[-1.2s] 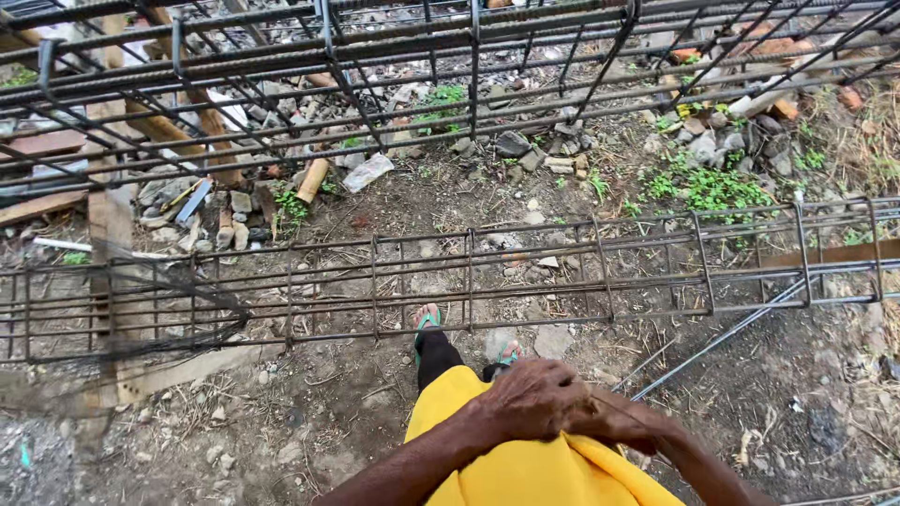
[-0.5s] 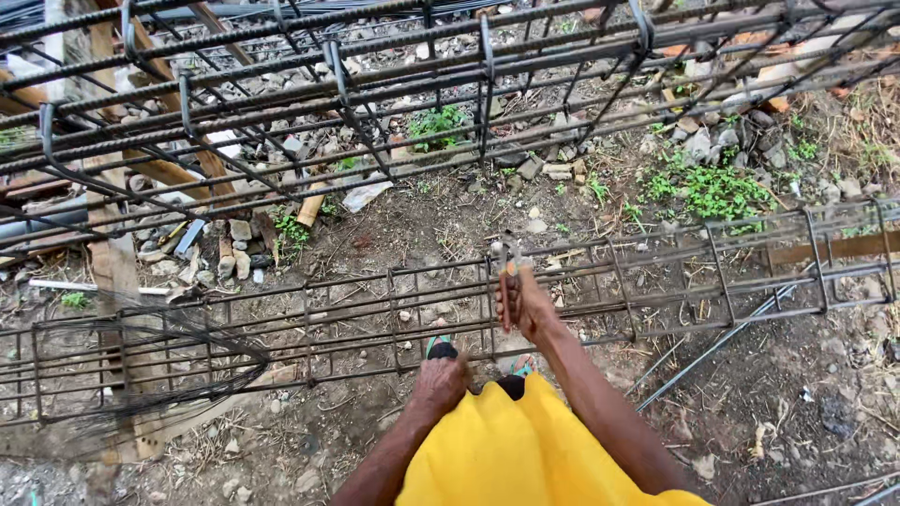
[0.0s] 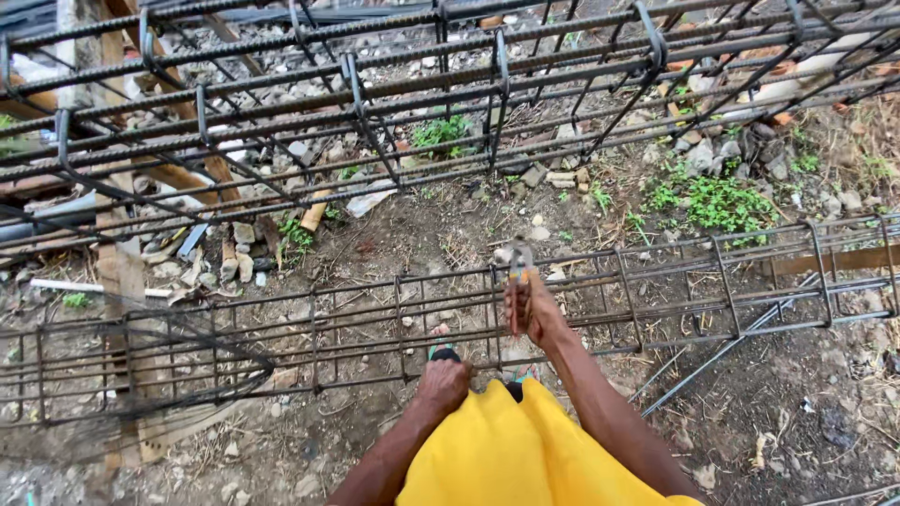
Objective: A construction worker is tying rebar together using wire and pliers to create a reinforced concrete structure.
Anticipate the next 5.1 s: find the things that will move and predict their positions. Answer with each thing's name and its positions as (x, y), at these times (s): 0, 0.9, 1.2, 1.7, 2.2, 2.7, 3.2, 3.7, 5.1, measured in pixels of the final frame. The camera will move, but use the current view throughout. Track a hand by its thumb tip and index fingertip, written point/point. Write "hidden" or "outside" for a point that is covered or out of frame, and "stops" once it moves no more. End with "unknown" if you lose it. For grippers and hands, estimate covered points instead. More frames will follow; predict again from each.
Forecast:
red-handled steel tying pliers: (517, 285) (639, 367) (640, 434) (693, 443) (759, 479) (736, 452) (721, 429) (715, 431) (645, 385)
left hand: (465, 382)/(463, 389) (578, 434)/(560, 438) (640, 453)/(622, 457) (655, 433)/(652, 432) (634, 335)/(635, 344) (597, 337)/(602, 348) (576, 380)/(534, 363) (583, 370)/(510, 365) (596, 344)/(598, 353)
right hand: (532, 272)/(508, 295) (638, 389)/(628, 373) (659, 448)/(651, 451) (679, 451)/(679, 460) (730, 482)/(719, 477) (712, 461)/(706, 458) (701, 439)/(692, 433) (696, 442)/(684, 431) (638, 397)/(631, 392)

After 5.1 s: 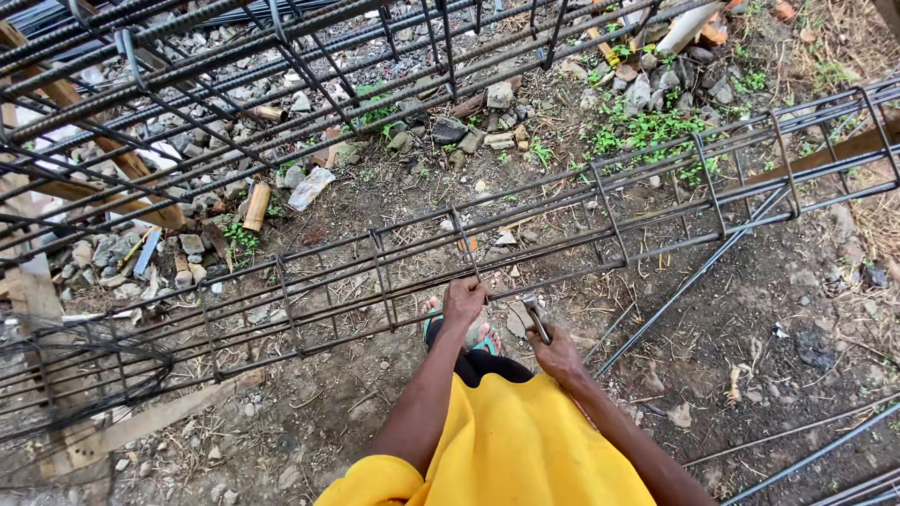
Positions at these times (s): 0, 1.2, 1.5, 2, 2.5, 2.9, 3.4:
red-handled steel tying pliers: (539, 323) (507, 315) (504, 315) (505, 312) (504, 311) (500, 311) (498, 304)
left hand: (484, 290)/(487, 299) (466, 284)/(471, 288) (465, 281)/(472, 285) (470, 292)/(474, 297) (483, 294)/(477, 290) (486, 292)/(480, 298) (481, 290)/(474, 291)
right hand: (531, 337)/(528, 332) (489, 313)/(489, 318) (478, 303)/(485, 320) (479, 302)/(486, 316) (479, 304)/(487, 318) stops

